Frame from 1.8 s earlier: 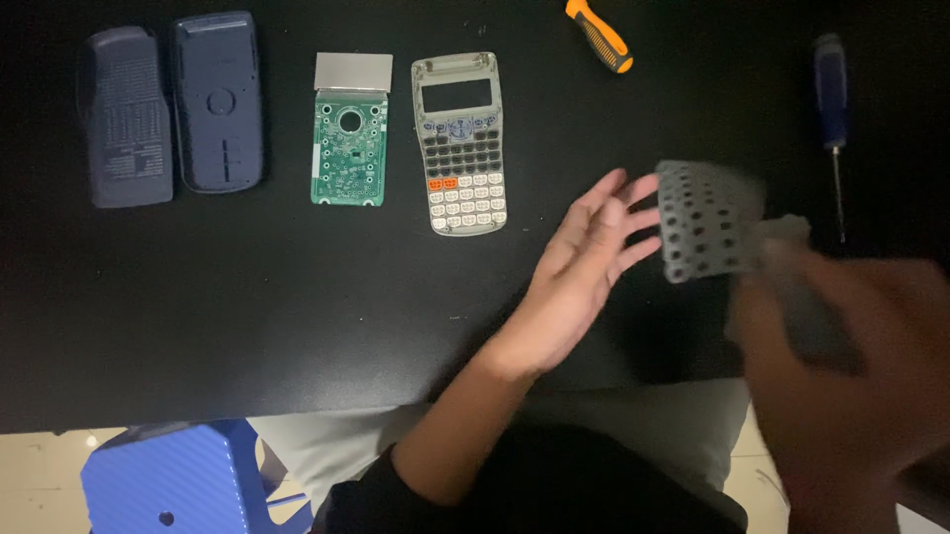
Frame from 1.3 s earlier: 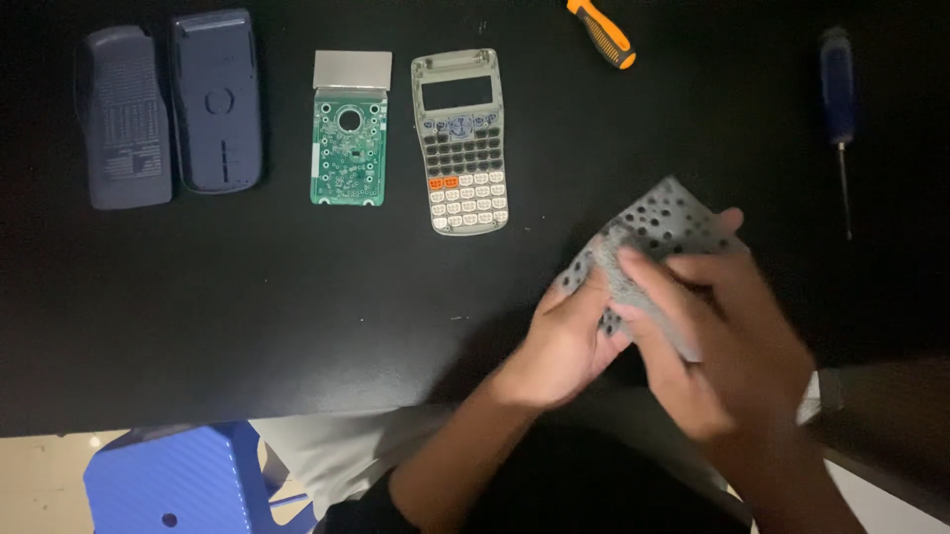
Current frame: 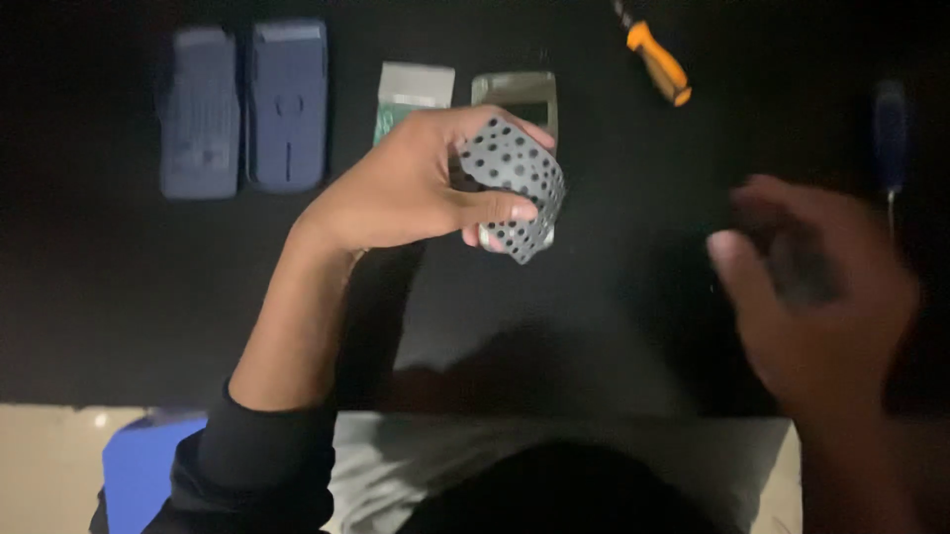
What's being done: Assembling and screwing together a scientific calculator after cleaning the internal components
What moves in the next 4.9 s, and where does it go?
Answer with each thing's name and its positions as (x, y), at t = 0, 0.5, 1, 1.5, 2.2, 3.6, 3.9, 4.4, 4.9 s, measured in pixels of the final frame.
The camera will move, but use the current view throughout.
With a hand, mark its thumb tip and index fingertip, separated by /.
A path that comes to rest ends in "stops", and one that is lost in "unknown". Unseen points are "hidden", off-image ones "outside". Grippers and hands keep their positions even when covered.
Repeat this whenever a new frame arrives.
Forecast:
gray rubber keypad membrane: (514, 181) (511, 118) (517, 148) (509, 133) (512, 175) stops
left hand: (532, 216)/(549, 154) (499, 141)/(516, 98) (503, 181)/(485, 183) (510, 152)/(536, 126) (501, 200)/(485, 181) (505, 182)/(484, 187) (495, 196)/(461, 182) (492, 197)/(496, 146) (485, 176)/(497, 128)
right hand: (730, 234)/(755, 188) (552, 153)/(539, 110) (543, 139)/(546, 92) (544, 169)/(540, 101) (537, 203)/(533, 162) (536, 162)/(539, 103) (537, 163)/(535, 121) (537, 170)/(536, 125) (539, 171)/(538, 129)

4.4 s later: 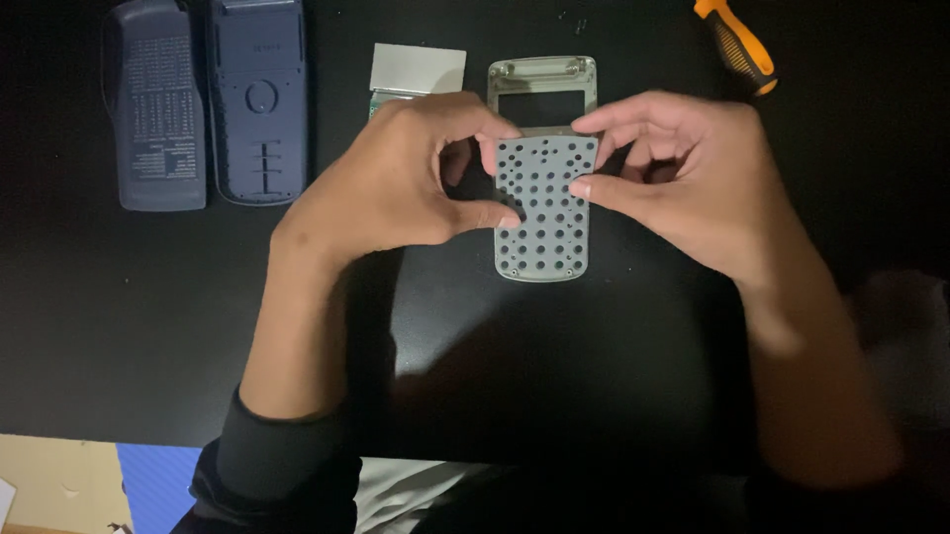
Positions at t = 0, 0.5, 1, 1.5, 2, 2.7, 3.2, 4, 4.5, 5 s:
left hand: (517, 226)/(523, 164) (508, 198)/(525, 139) (506, 190)/(529, 127) (502, 161)/(528, 124) (515, 154)/(534, 133) (528, 161)/(534, 142) (516, 156)/(538, 139) (489, 82)/(501, 59) (491, 105)/(508, 69) (304, 32)/outside
right hand: (573, 189)/(574, 130) (575, 189)/(575, 134) (576, 189)/(577, 131) (595, 155)/(590, 125) (586, 150)/(583, 132) (573, 154)/(569, 146) (581, 160)/(578, 153) (740, 206)/(732, 171) unknown

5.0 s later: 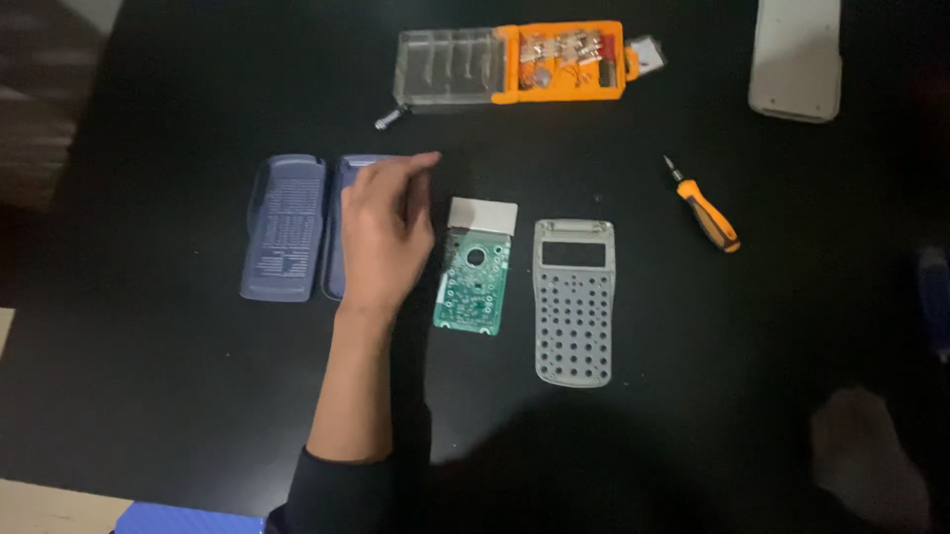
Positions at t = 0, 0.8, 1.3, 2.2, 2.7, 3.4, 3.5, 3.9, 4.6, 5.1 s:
green circuit board with display: (475, 266) (475, 266) (475, 266) (475, 266) (475, 266) (475, 266) (475, 266) (475, 266) (474, 286) (427, 288)
AAA battery: (390, 117) (402, 123) (584, 208) (604, 232) (611, 228) (599, 231) (603, 230) stops
left hand: (421, 191)/(438, 165) (410, 134)/(400, 114) (555, 212)/(581, 214) (565, 228)/(578, 236) (580, 248)/(591, 209) (553, 248)/(565, 234) (554, 242)/(569, 234) (555, 239)/(561, 236) (517, 356)/(504, 311) (364, 311)/(397, 317)

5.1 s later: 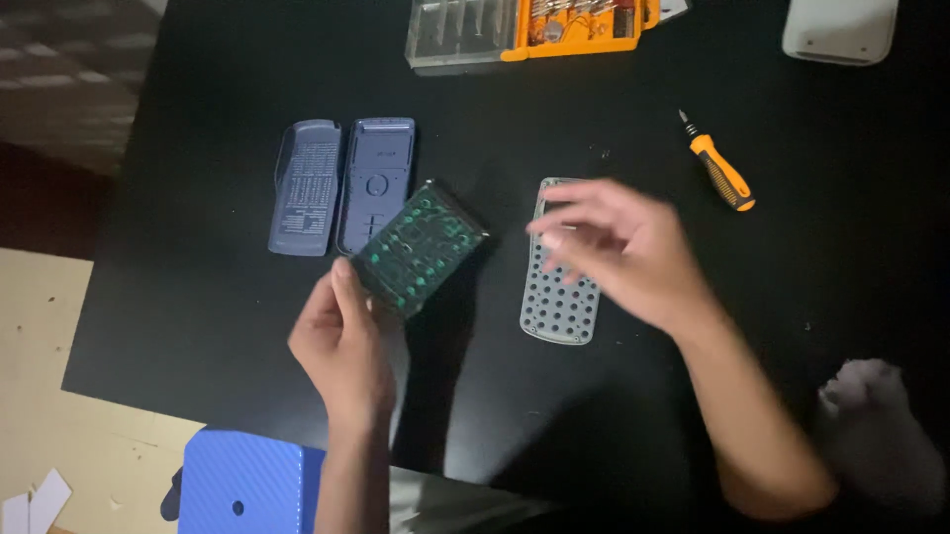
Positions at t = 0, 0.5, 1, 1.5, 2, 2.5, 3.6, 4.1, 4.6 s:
green circuit board with display: (420, 249) (528, 269) (564, 229) (589, 250) (581, 266) (572, 269) (563, 278) (563, 272) (562, 266)
left hand: (346, 265)/(380, 272) (460, 329)/(460, 296) (500, 294)/(493, 281) (559, 336)/(570, 324) (551, 351)/(544, 311) (551, 350)/(542, 316) (551, 348)/(564, 301) (549, 347)/(563, 305) (546, 340)/(562, 302)
right hand: (549, 240)/(542, 198) (558, 240)/(552, 182) (603, 199)/(590, 158) (604, 208)/(595, 153) (586, 227)/(574, 182) (578, 229)/(562, 199) (568, 245)/(539, 226) (573, 225)/(573, 209) (577, 220)/(576, 194)

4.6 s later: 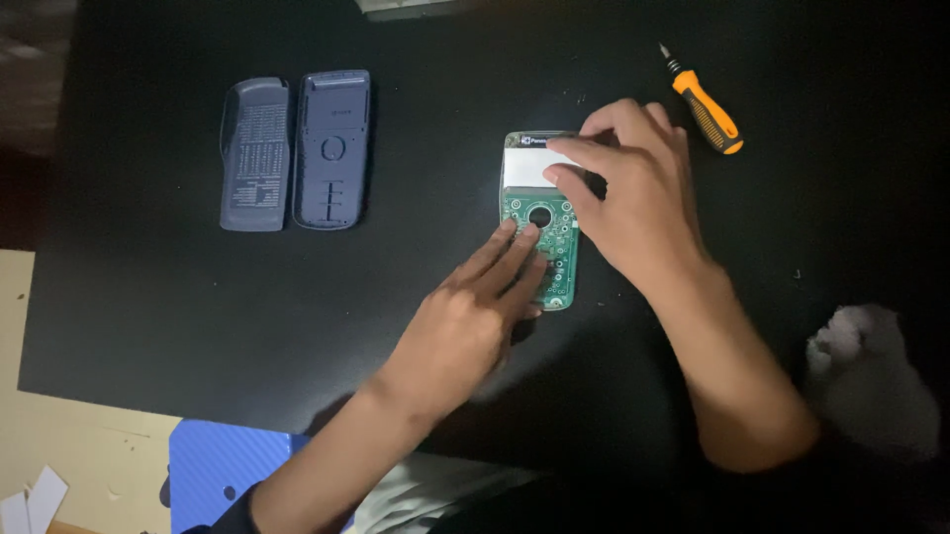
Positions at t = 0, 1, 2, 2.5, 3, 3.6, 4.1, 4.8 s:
crumpled white wipe: (871, 380) (871, 380) (871, 380) (871, 380) (871, 380) (871, 380) (862, 360) (530, 295)
gray calculator front shell: (540, 220) (540, 220) (540, 220) (540, 220) (540, 220) (507, 273) (495, 320) (513, 344)
green circuit board with display: (540, 225) (528, 227) (546, 229) (546, 229) (546, 229) (503, 279) (493, 324) (512, 347)
blue calculator back panel: (332, 150) (332, 150) (330, 155) (413, 195) (759, 163) (629, 228) stops
left hand: (527, 305)/(542, 264) (528, 313)/(550, 258) (370, 206)/(327, 169) (360, 267)/(380, 308) (633, 333)/(568, 249) (521, 347)/(499, 286) (486, 404)/(477, 344) (488, 402)/(497, 361)
right hand: (554, 175)/(552, 145) (527, 195)/(520, 170) (615, 119)/(602, 107) (637, 97)/(624, 63) (772, 60)/(737, 22) (638, 138)/(637, 109) (805, 346)/(852, 283) (517, 327)/(502, 303)

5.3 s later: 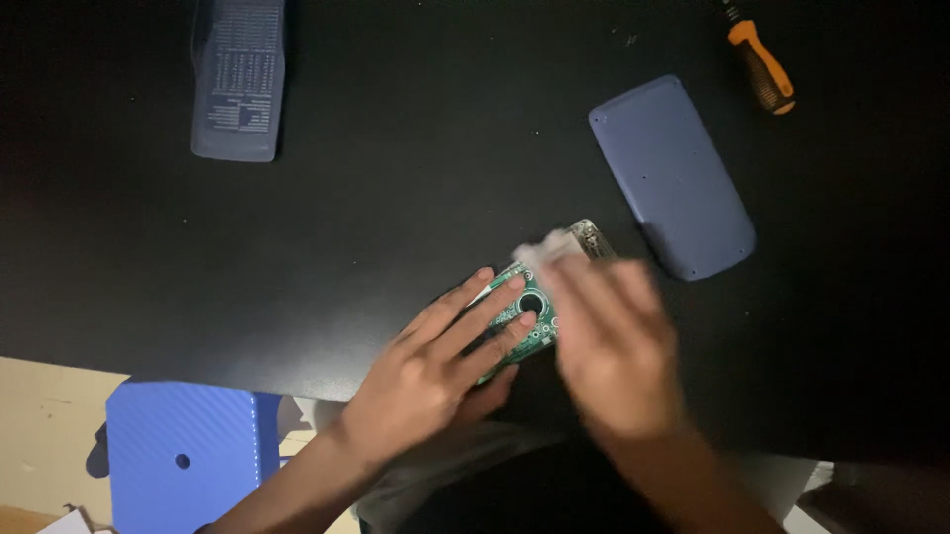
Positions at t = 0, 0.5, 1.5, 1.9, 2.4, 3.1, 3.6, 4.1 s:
crumpled white wipe: (549, 255) (535, 279) (523, 287) (476, 340) (481, 323) (520, 278) (491, 322) (546, 255)
gray calculator front shell: (534, 301) (539, 296) (544, 278) stops
green circuit board with display: (528, 307) (529, 303) (538, 286) stops
left hand: (514, 364)/(532, 319) (514, 365)/(535, 320) (529, 363)/(471, 304) (506, 363)/(466, 315) (512, 371)/(465, 313) (536, 363)/(470, 317) stops
right hand: (561, 279)/(536, 255) (554, 315)/(525, 287) (542, 315)/(525, 302) (503, 368)/(480, 336) (509, 342)/(491, 327) (554, 299)/(520, 289) (536, 331)/(506, 320) (582, 268)/(543, 261)

